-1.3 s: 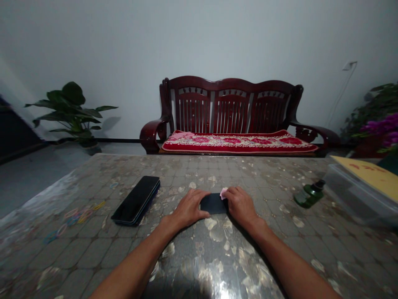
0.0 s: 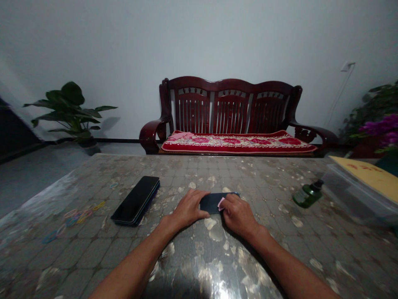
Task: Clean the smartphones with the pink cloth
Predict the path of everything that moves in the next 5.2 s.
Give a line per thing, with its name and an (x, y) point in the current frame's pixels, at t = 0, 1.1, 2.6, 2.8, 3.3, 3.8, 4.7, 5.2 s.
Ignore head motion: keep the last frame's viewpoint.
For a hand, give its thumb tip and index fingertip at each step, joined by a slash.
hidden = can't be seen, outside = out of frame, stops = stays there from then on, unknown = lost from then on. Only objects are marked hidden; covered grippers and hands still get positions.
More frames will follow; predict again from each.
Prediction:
black smartphone: (218, 203) (218, 203) (217, 204) (216, 205) (218, 204) (218, 203) (216, 197) (215, 194)
small pink cloth: (221, 203) (224, 201) (217, 194) (214, 198) (214, 200) (223, 193) (218, 191) (226, 185)
left hand: (209, 217)/(210, 194) (206, 216)/(209, 193) (207, 216)/(210, 194) (207, 216)/(210, 194) (207, 214)/(211, 194) (208, 213)/(212, 200) (208, 200)/(205, 201) (206, 199)/(205, 200)
right hand: (227, 209)/(221, 209) (230, 205)/(224, 205) (222, 198)/(217, 199) (217, 202)/(214, 202) (219, 204)/(214, 205) (232, 198)/(221, 196) (226, 198)/(215, 194) (234, 192)/(223, 187)

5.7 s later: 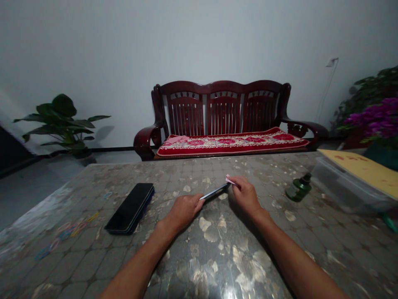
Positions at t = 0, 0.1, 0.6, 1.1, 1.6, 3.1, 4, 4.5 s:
black smartphone: (213, 194) (214, 194) (217, 197) (213, 194) (216, 193) (214, 198) (212, 202) (202, 195)
small pink cloth: (230, 181) (234, 181) (228, 185) (228, 181) (234, 177) (225, 178) (221, 183) (211, 200)
left hand: (201, 200)/(201, 202) (203, 202)/(205, 199) (213, 208)/(219, 195) (213, 206)/(211, 188) (216, 208)/(217, 184) (219, 204)/(220, 188) (211, 190)/(214, 190) (199, 182)/(208, 184)
right hand: (234, 185)/(226, 179) (233, 183)/(228, 178) (229, 186)/(223, 180) (229, 182)/(225, 177) (236, 173)/(232, 176) (235, 186)/(222, 176) (226, 189)/(216, 184) (219, 205)/(208, 205)

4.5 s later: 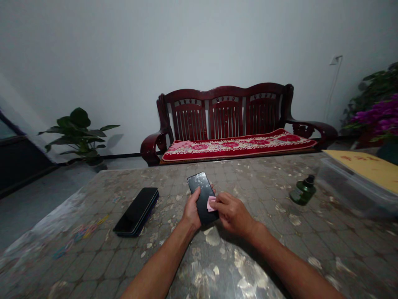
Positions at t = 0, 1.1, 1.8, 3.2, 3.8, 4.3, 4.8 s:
black smartphone: (203, 199) (218, 216) hidden (219, 219) stops
small pink cloth: (211, 203) (222, 194) (220, 197) stops
left hand: (200, 186)/(210, 188) (216, 194)/(219, 199) unknown
right hand: (220, 208)/(209, 208) (228, 198)/(221, 197) (224, 204)/(220, 202) (227, 202)/(219, 202) (228, 202)/(219, 202) (223, 202)/(220, 205) (222, 200)/(219, 203)

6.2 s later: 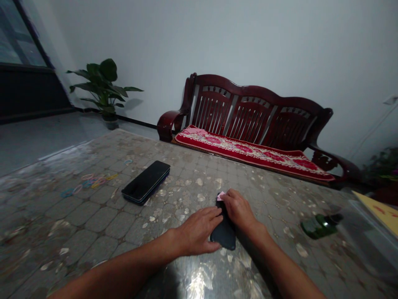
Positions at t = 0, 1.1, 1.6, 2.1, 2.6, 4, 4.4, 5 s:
small pink cloth: (221, 196) (231, 196) (230, 205) (225, 204) (221, 200) (224, 206) (223, 207) (244, 196)
left hand: (220, 249)/(224, 223) (219, 248)/(224, 221) (218, 247)/(224, 221) (219, 248)/(225, 222) (219, 248)/(223, 222) (219, 248)/(224, 225) (219, 245)/(224, 230) (225, 247)/(233, 229)
right hand: (225, 199)/(220, 200) (235, 199)/(228, 198) (234, 208)/(227, 208) (230, 207)/(224, 208) (226, 204)/(220, 205) (230, 210)/(222, 211) (232, 213)/(223, 215) (247, 199)/(240, 196)

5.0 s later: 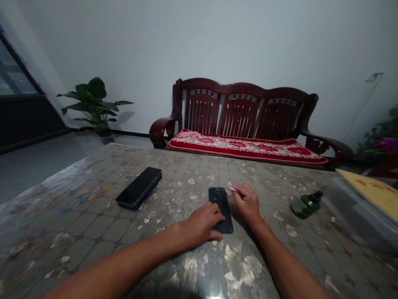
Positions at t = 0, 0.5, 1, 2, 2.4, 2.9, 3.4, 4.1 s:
small pink cloth: (232, 188) (234, 188) (237, 185) (217, 198) (219, 194) (220, 195) (220, 199) (217, 205)
left hand: (218, 238)/(224, 220) (205, 206)/(227, 198) (208, 210)/(206, 197) (205, 212)/(208, 198) stops
right hand: (234, 190)/(229, 188) (235, 190)/(231, 189) (238, 188)/(234, 186) (221, 202)/(217, 202) (221, 198)/(218, 200) (223, 199)/(219, 200) (224, 204)/(219, 203) (222, 211)/(218, 210)

